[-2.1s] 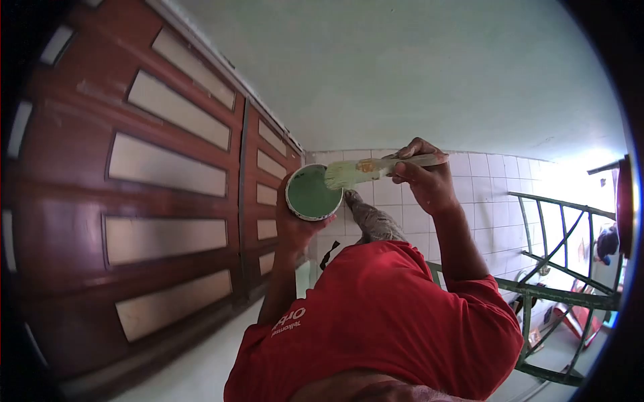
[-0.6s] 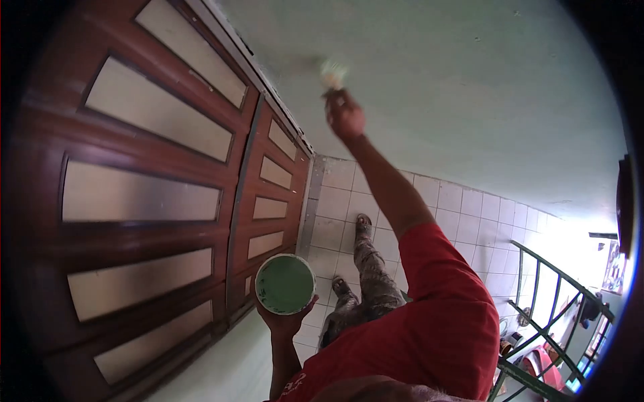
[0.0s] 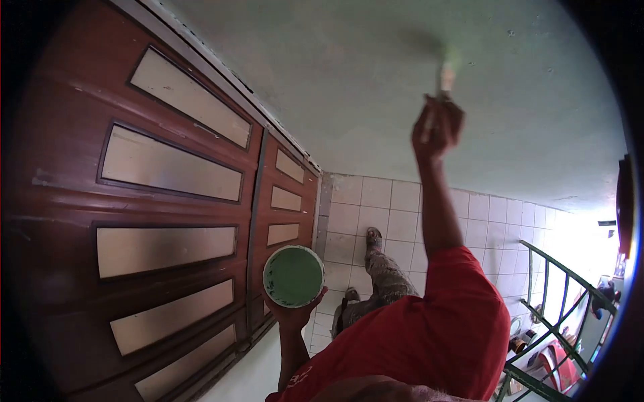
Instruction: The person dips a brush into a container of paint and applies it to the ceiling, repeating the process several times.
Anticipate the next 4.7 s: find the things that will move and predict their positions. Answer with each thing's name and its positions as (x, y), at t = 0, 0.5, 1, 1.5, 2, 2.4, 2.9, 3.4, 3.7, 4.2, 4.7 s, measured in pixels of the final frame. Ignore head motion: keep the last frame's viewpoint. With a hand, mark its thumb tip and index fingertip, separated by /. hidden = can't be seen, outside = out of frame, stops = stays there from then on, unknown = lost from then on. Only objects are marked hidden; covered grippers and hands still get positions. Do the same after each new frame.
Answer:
small tub of green paint: (294, 276) (282, 333) (285, 346) (305, 344) (348, 376) (343, 392) outside outside outside outside outside
wooden-handled paintbrush: (446, 82) (353, 145) (352, 102) (369, 265) (393, 397) outside outside outside outside outside outside
left hand: (324, 293)/(273, 269) (310, 344)/(266, 326) (313, 354)/(269, 341) (326, 357)/(287, 338) (356, 385)/(340, 369) (353, 398)/(332, 385) outside outside outside outside outside
right hand: (425, 103)/(423, 96) (353, 153)/(351, 149) (343, 125)/(340, 120) (376, 269)/(379, 263) (404, 400)/(407, 395) outside outside outside outside outside outside

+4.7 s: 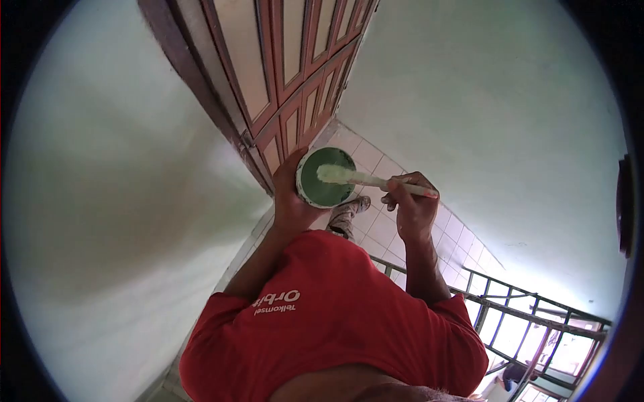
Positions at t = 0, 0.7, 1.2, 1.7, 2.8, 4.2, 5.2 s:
small tub of green paint: (326, 178) (325, 157) (346, 131) (384, 94) (395, 41) (373, 38) (369, 37)
wooden-handled paintbrush: (364, 179) (362, 162) (376, 127) (413, 100) (440, 31) outside outside
left hand: (334, 197)/(305, 151) (342, 184)/(315, 134) (356, 156)/(337, 111) (392, 116)/(378, 76) (403, 57)/(384, 28) (377, 53)/(366, 25) (375, 53)/(362, 25)
right hand: (392, 182)/(393, 184) (398, 155)/(385, 157) (396, 138)/(394, 134) (433, 103)/(426, 102) (462, 42)/(446, 38) outside outside

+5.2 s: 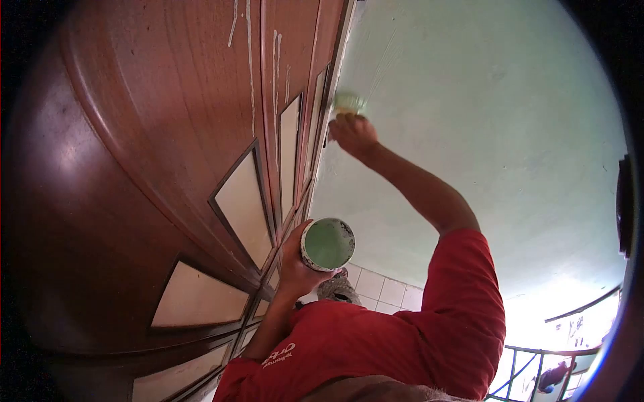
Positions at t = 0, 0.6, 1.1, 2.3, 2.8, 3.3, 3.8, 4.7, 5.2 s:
wooden-handled paintbrush: (346, 113) (383, 16) (338, 145) (483, 43) (364, 147) (347, 134) (351, 110) (360, 48) (362, 56)
right hand: (334, 129)/(338, 126) (383, 22)/(381, 18) (341, 150)/(340, 148) (472, 38)/(474, 37) (366, 149)/(366, 145) (343, 145)/(345, 144) (390, 9)/(390, 9) (359, 62)/(353, 63) (360, 75)/(358, 71)

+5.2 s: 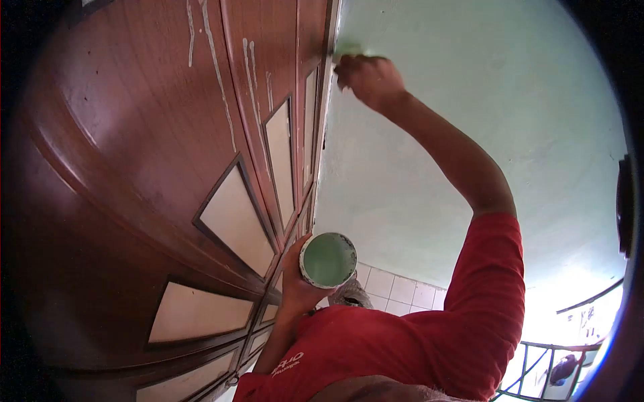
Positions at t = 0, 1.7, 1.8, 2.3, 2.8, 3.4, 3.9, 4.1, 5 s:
wooden-handled paintbrush: (349, 55) (399, 18) (388, 52) (350, 168) (376, 107) (351, 238) (341, 263) (341, 265) (348, 263)
left hand: (342, 281)/(312, 239) (337, 288)/(302, 242) (339, 285)/(306, 240) (331, 280)/(301, 238) (340, 270)/(319, 235) (335, 262)/(324, 240) (335, 266)/(324, 246) (335, 267)/(325, 251) (333, 272)/(327, 252)
right hand: (349, 75)/(346, 71) outside outside (347, 186)/(345, 181) (376, 89)/(377, 87) (352, 240)/(359, 235) (338, 266)/(343, 261) (339, 267)/(344, 263) (366, 259)/(360, 260)

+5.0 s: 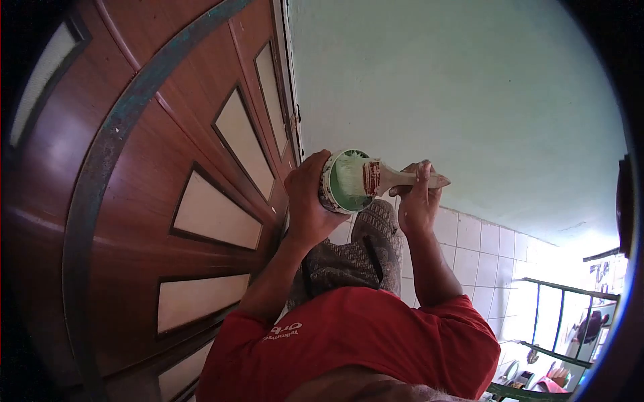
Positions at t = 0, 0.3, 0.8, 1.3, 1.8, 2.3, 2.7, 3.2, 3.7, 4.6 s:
small tub of green paint: (347, 181) (342, 187) (352, 193) (353, 194) (364, 197) (371, 195) (364, 196) (360, 193) (349, 181) (327, 168)
wooden-handled paintbrush: (382, 178) (377, 185) (379, 198) (379, 206) (390, 205) (392, 201) (392, 205) (392, 192) (386, 172) (313, 24)
left hand: (351, 205)/(328, 154) (344, 213)/(324, 162) (354, 219)/(338, 171) (358, 226)/(345, 175) (362, 226)/(353, 174) (374, 228)/(369, 173) (366, 229)/(360, 175) (367, 223)/(350, 170) (360, 213)/(335, 153) (337, 204)/(308, 139)
right hand: (425, 163)/(409, 169) (404, 178)/(395, 183) (381, 196)/(392, 198) (379, 215)/(387, 204) (385, 210)/(387, 197) (398, 208)/(402, 201) (394, 218)/(400, 206) (411, 194)/(406, 202) (416, 170)/(404, 174) (318, 50)/(315, 43)

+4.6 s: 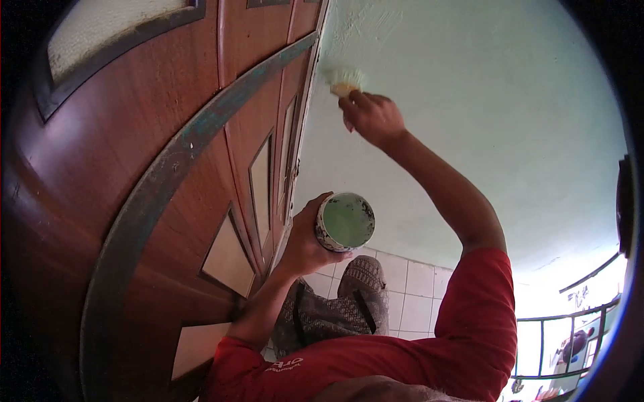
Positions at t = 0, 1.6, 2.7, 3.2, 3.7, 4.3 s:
small tub of green paint: (345, 222) hidden (344, 222) (321, 230) (319, 237) (316, 246)
wooden-handled paintbrush: (346, 89) hidden (433, 18) (387, 87) (372, 85) (354, 83)

